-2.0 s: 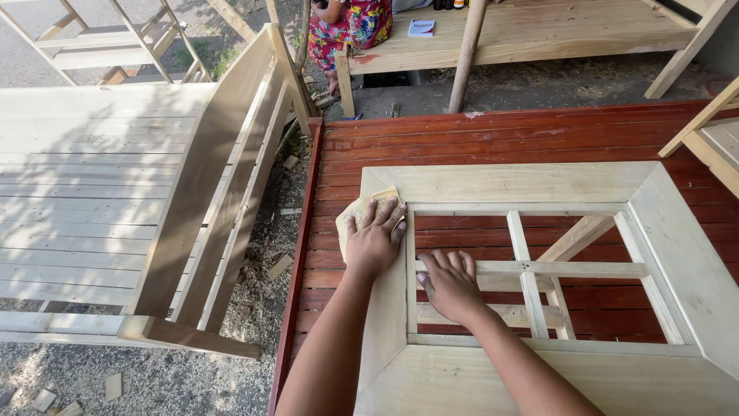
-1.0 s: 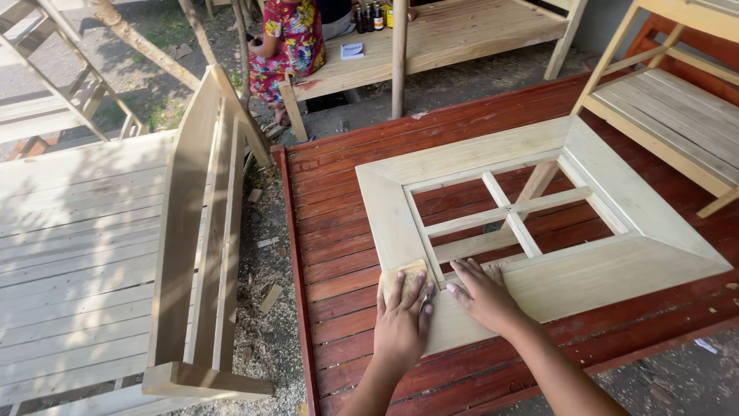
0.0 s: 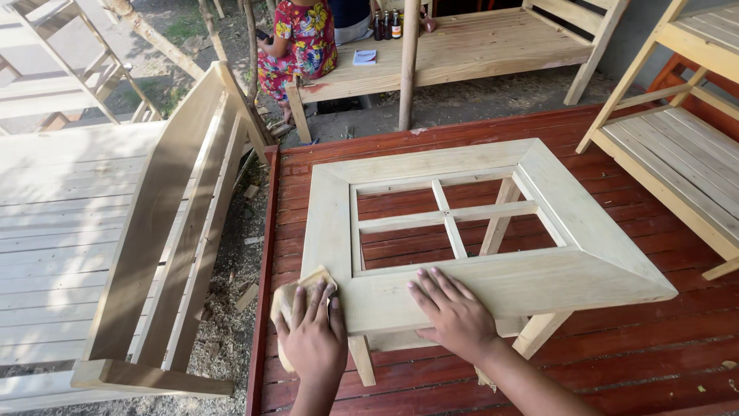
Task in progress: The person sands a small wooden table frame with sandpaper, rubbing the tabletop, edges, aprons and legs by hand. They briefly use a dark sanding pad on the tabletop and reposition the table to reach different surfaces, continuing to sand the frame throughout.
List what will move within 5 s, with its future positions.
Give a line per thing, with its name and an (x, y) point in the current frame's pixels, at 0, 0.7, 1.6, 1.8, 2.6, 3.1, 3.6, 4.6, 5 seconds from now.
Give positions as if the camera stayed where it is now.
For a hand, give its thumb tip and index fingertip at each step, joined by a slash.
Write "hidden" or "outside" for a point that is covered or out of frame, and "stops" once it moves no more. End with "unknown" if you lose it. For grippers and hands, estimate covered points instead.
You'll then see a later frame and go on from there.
small wooden table frame: (447, 216) (427, 160) (427, 178) (422, 176) (419, 184) (416, 182) (417, 182) (416, 179) (416, 175)
sandpaper sheet, tan with a dark side: (300, 306) (340, 214) (281, 214) (384, 212) (295, 219) (282, 206) (293, 217) (352, 201) (332, 211)
left hand: (334, 301)/(331, 286) (379, 209)/(370, 188) (312, 205)/(290, 189) (415, 216)/(401, 187) (322, 205)/(296, 195) (297, 200)/(271, 189) (276, 206)/(279, 209) (377, 206)/(365, 175) (356, 209)/(333, 186)
right hand: (420, 331)/(412, 280) (439, 239)/(436, 194) (441, 182)/(444, 178) (424, 184)/(429, 172) (429, 185)/(435, 171) (427, 186)/(433, 171) (428, 186)/(435, 171) (430, 181)/(433, 168) (429, 178)/(433, 169)

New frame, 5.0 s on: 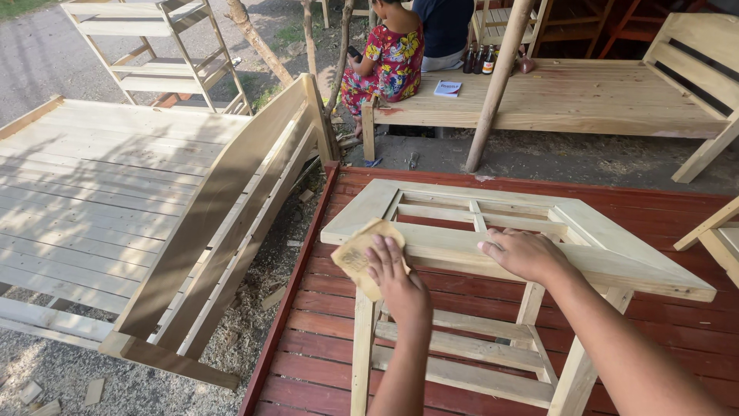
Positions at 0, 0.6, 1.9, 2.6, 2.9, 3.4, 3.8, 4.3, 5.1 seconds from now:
small wooden table frame: (468, 240) (464, 238) (460, 238) (459, 238) (459, 241) (459, 243) (461, 243) (460, 241) (468, 218)
sandpaper sheet, tan with a dark side: (368, 257) (322, 247) (323, 240) (372, 253) (338, 254) (371, 254) (336, 253) (390, 251) (472, 253)
left hand: (393, 260)/(375, 231) (362, 246)/(343, 223) (355, 249)/(344, 221) (392, 255)/(380, 227) (370, 250)/(349, 223) (406, 262)/(390, 229) (374, 254)/(353, 227) (422, 258)/(413, 227) (498, 284)/(518, 251)
right hand: (482, 245)/(490, 232) (480, 237)/(486, 229) (476, 238)/(481, 234) (476, 239)/(483, 239) (478, 243)/(483, 241) (477, 246)/(484, 236) (478, 243)/(482, 238) (478, 240)/(480, 235) (584, 280)/(547, 245)

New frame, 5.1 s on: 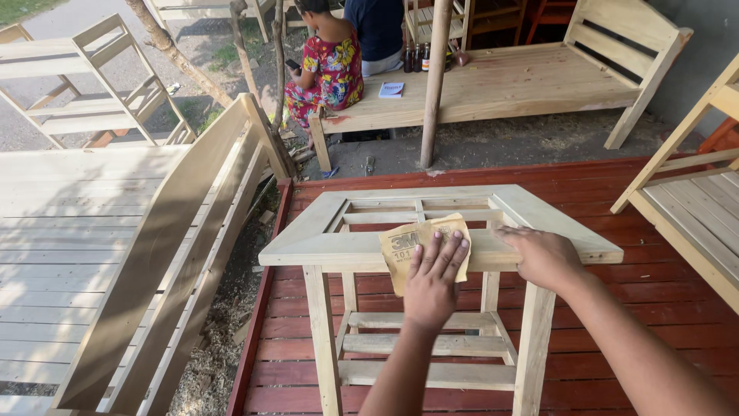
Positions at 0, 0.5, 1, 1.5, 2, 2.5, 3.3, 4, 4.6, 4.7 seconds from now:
small wooden table frame: (418, 215) (444, 237) (457, 238) (456, 240) (452, 238) (452, 234) (439, 238) (411, 250) (413, 237) (422, 233)
sandpaper sheet, tan with a dark side: (424, 250) (393, 241) (408, 234) (403, 237) (404, 234) (404, 231) (395, 242) (345, 256) (442, 256) (425, 254)
left hand: (453, 275)/(466, 240) (411, 272)/(431, 246) (430, 258)/(445, 235) (416, 264)/(441, 245) (423, 263)/(443, 240) (429, 260)/(443, 238) (404, 253)/(425, 236) (369, 263)/(367, 249) (467, 275)/(458, 254) (454, 276)/(438, 256)
right hand: (530, 258)/(493, 230) (512, 252)/(489, 228) (498, 254)/(485, 225) (494, 257)/(482, 230) (491, 256)/(480, 229) (491, 251)/(480, 225) (487, 258)/(476, 231) (537, 239)/(558, 252) (571, 240)/(545, 246) (589, 247)/(543, 253)

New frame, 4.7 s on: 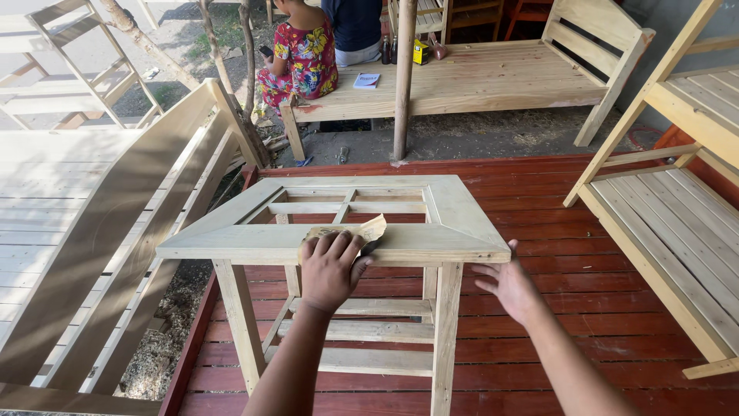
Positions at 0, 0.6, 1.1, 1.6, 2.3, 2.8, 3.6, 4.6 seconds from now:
small wooden table frame: (344, 215) (346, 218) (354, 226) (356, 252) (352, 243) (355, 239) (339, 232) (379, 237)
sandpaper sheet, tan with a dark side: (346, 236) (327, 241) (344, 254) (298, 243) (296, 251) (301, 242) (385, 261) (329, 245)
left hand: (374, 258)/(361, 238) (334, 265)/(340, 240) (351, 281)/(356, 258) (315, 260)/(314, 236) (325, 262)/(323, 234) (336, 253)/(329, 224) (397, 293)/(425, 263) (356, 270)/(366, 237)
right hand: (514, 233)/(478, 240) (460, 263)/(428, 277) (518, 250)/(510, 255) (457, 266)/(451, 254) (464, 301)/(425, 250) (468, 276)/(425, 242) (462, 268)/(429, 243) (468, 269)/(426, 243)

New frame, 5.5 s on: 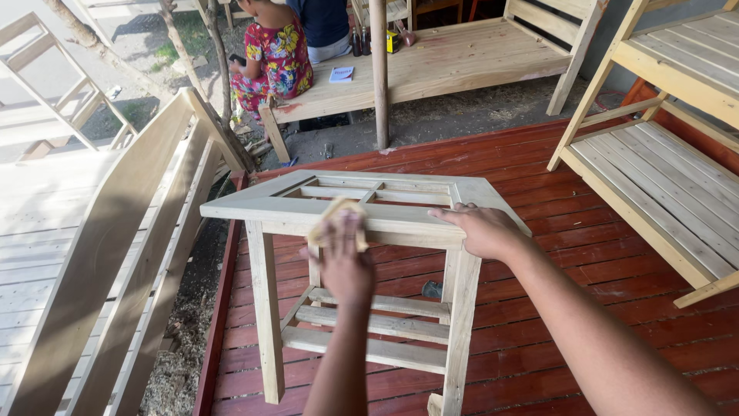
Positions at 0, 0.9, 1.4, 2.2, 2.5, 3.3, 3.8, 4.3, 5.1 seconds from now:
small wooden table frame: (375, 217) (404, 221) (349, 212) (356, 216) (388, 219) (356, 217) (393, 220) (388, 221) (379, 220)
sandpaper sheet, tan with a dark side: (338, 225) (358, 232) (367, 233) (407, 225) (334, 220) (403, 232) (346, 231) (341, 231) (208, 226)
left hand: (363, 245)/(362, 214) (376, 255)/(384, 223) (381, 256)/(402, 226) (412, 256)/(442, 231) (348, 246)/(373, 223) (413, 258)/(445, 233) (370, 249)/(378, 217) (362, 248)/(366, 217) (229, 208)/(221, 192)
right hand: (480, 233)/(435, 214) (459, 263)/(437, 217) (444, 223)/(438, 217) (454, 202)/(457, 206) (451, 205)/(440, 217) (451, 203)/(448, 213) (430, 246)/(441, 209) (443, 242)/(442, 209) (438, 244)/(436, 212)

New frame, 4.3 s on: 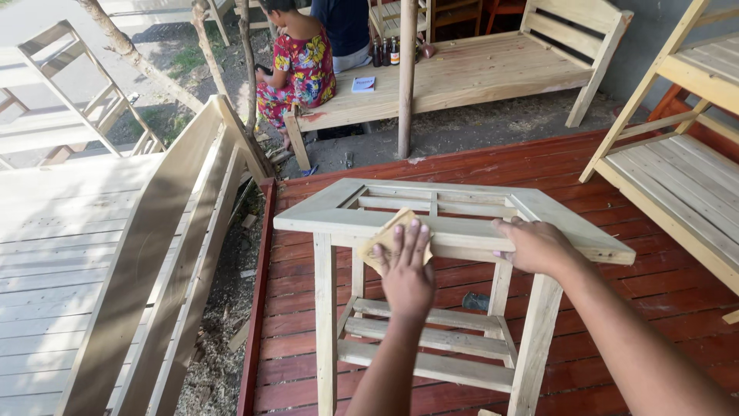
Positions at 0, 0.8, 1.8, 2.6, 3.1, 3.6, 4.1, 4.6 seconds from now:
small wooden table frame: (439, 231) (431, 230) (432, 208) (434, 203) (433, 200) (439, 197) (433, 196) (430, 194)
sandpaper sheet, tan with a dark side: (397, 240) (264, 234) (516, 227) (613, 252) (550, 255) (628, 250) (623, 251) (613, 254)
left hand: (418, 258)/(423, 227) (285, 216)/(276, 200) (479, 212)/(451, 236) (490, 222)/(466, 218) (473, 217)/(455, 215) (464, 215)/(446, 217) (463, 211)/(450, 212) (459, 209)/(445, 212)
right hand: (498, 254)/(495, 221) (495, 256)/(490, 223) (534, 214)/(519, 220) (578, 278)/(594, 233) (533, 270)/(517, 241) (593, 261)/(600, 223) (589, 258)/(566, 232) (583, 268)/(576, 228)

